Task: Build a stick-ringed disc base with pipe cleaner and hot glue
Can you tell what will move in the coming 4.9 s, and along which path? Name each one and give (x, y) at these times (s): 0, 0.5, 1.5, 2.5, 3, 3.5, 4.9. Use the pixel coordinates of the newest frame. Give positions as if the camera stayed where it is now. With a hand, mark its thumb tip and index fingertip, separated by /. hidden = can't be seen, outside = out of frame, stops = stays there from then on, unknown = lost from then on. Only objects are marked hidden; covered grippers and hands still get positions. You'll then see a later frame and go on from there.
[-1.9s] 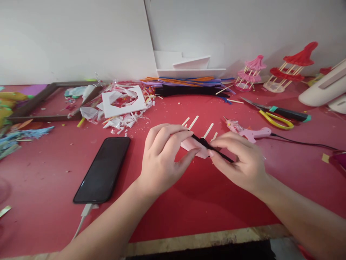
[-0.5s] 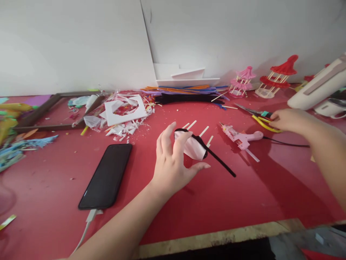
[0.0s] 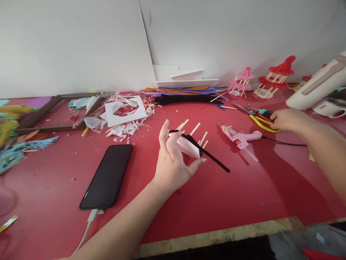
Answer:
white disc base with sticks and black rim: (188, 145) (187, 143) (188, 143) (188, 143) (188, 143) (181, 135) (178, 129)
scissors with yellow and red handles: (254, 115) (252, 111) (229, 142) (227, 142) (231, 145) (239, 160) (226, 165)
black pipe cleaner length: (215, 160) (211, 157) (210, 155) (216, 128) (214, 129) stops
left hand: (204, 160)/(184, 134) (199, 157)/(182, 130) (199, 158)/(182, 129) (200, 159)/(182, 129) (198, 158)/(181, 130) (191, 150)/(170, 130) (170, 133)/(170, 132)
right hand: (268, 122)/(274, 125) (254, 122)/(267, 119) (235, 142)/(245, 136) (227, 148)/(247, 146) (225, 155)/(244, 153) (249, 178)/(252, 178) unknown

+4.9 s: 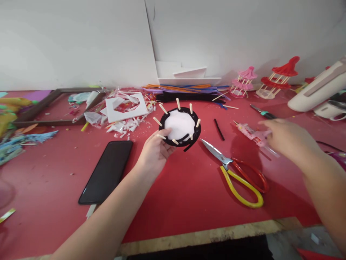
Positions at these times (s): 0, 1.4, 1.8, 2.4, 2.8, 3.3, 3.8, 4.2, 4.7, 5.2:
white disc base with sticks and black rim: (180, 126) (165, 117) (165, 117) (173, 122) (181, 127) (183, 129) (183, 129) (169, 117) (181, 122) (184, 124)
scissors with yellow and red handles: (227, 163) (227, 163) (228, 157) (226, 140) (225, 138) (225, 139) (227, 142) (231, 148) (226, 153) (224, 153)
tiny black pipe cleaner snippet: (187, 148) (190, 121) (189, 120) (194, 119) (202, 119) (202, 120) (206, 114) hidden hidden hidden
left hand: (171, 129)/(171, 129) (168, 128)/(164, 131) (167, 129)/(164, 130) (172, 134)/(171, 134) (180, 139)/(181, 137) (183, 140)/(183, 140) (183, 140)/(182, 140) (176, 131)/(166, 124) (182, 144)/(174, 136) (179, 142)/(172, 141)

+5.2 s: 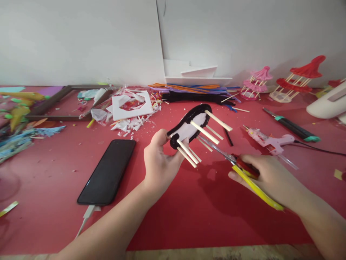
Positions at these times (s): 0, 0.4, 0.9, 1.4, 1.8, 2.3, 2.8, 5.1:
white disc base with sticks and black rim: (190, 126) (194, 130) (200, 131) (181, 123) (177, 122) (200, 138) (202, 144) (192, 128)
scissors with yellow and red handles: (232, 160) (231, 160) (229, 160) (233, 157) (224, 157) (216, 163) stops
left hand: (184, 145)/(176, 144) (183, 144)/(180, 144) (185, 145)/(186, 143) (180, 138)/(173, 139) (175, 130)/(171, 130) (194, 149)/(190, 147) (199, 153)/(193, 154) (187, 139)/(188, 140)
right hand: (228, 175)/(248, 176) (225, 175)/(247, 176) (224, 169)/(247, 176) (228, 166)/(246, 168) (231, 170)/(237, 167) (225, 156)/(223, 158) (216, 155)/(218, 163) (175, 101)/(175, 96)

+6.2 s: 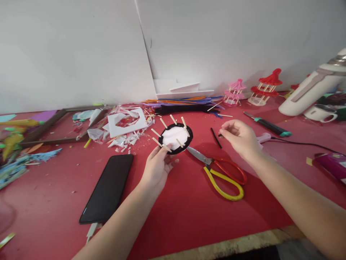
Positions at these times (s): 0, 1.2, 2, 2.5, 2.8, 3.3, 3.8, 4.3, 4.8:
white disc base with sticks and black rim: (176, 137) (181, 138) (171, 139) (176, 142) (185, 146) (185, 146) (185, 146) (185, 146) (192, 142)
scissors with yellow and red handles: (208, 162) (208, 162) (205, 161) (230, 166) (238, 162) stops
black pipe cleaner length: (216, 138) (216, 138) (216, 138) (216, 138) (216, 138) (216, 138) (213, 134) (214, 134) (213, 148)
left hand: (172, 144)/(170, 144) (176, 146)/(171, 150) (174, 147)/(169, 146) (170, 147)/(181, 147) (184, 153)/(195, 159) (191, 160)/(194, 161) (198, 167)/(195, 158) (186, 156)/(180, 157) (203, 169)/(202, 153)
right hand: (220, 130)/(224, 128) (162, 121)/(167, 125) (205, 161)/(207, 153) (236, 175)/(236, 170) (232, 152)/(236, 147) (224, 139)/(222, 135) (219, 139)/(218, 134) (223, 137)/(215, 133) (221, 148)/(213, 149)

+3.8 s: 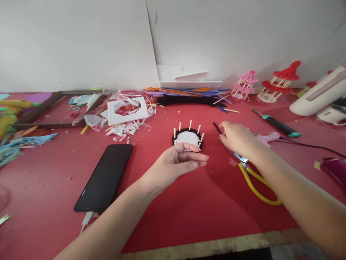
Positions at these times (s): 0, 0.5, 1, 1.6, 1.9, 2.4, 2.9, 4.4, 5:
white disc base with sticks and black rim: (188, 139) (188, 139) (195, 136) (197, 138) (199, 142) (196, 143) (204, 145) (203, 141) (209, 133)
black pipe cleaner length: (218, 129) (222, 129) (218, 144) (216, 149) (221, 169) stops
left hand: (200, 163)/(197, 153) (187, 151)/(181, 151) (204, 166)/(204, 148) (186, 152)/(190, 141) (183, 152)/(185, 145) (187, 151)/(189, 150) (193, 152)/(192, 153) (193, 152)/(195, 153) (185, 152)/(183, 139)
right hand: (222, 135)/(222, 130) (228, 133)/(220, 128) (225, 145)/(216, 145) (223, 148)/(213, 149) (225, 164)/(210, 165) (211, 160)/(205, 150) (213, 163)/(211, 152) (216, 155)/(210, 153) (223, 142)/(221, 139)

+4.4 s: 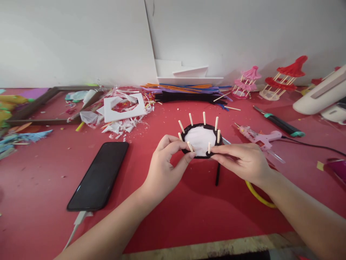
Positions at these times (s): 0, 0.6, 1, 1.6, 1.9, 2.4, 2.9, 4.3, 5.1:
white disc base with sticks and black rim: (201, 140) (207, 131) (208, 131) (206, 134) (206, 135) (202, 136) (202, 138) (199, 137) (179, 134)
left hand: (191, 152)/(193, 152) (182, 151)/(180, 138) (190, 152)/(183, 141) (183, 144)/(186, 145) (192, 151)/(182, 138) (203, 159)/(183, 130) (177, 152)/(182, 132) (188, 145)/(184, 146) (173, 136)/(171, 132)
right hand: (214, 154)/(208, 152) (222, 142)/(220, 138) (224, 141)/(223, 138) (221, 146)/(219, 141) (220, 146)/(218, 142) (218, 149)/(213, 147) (222, 151)/(217, 152) (224, 150)/(224, 134) (225, 136)/(224, 132)

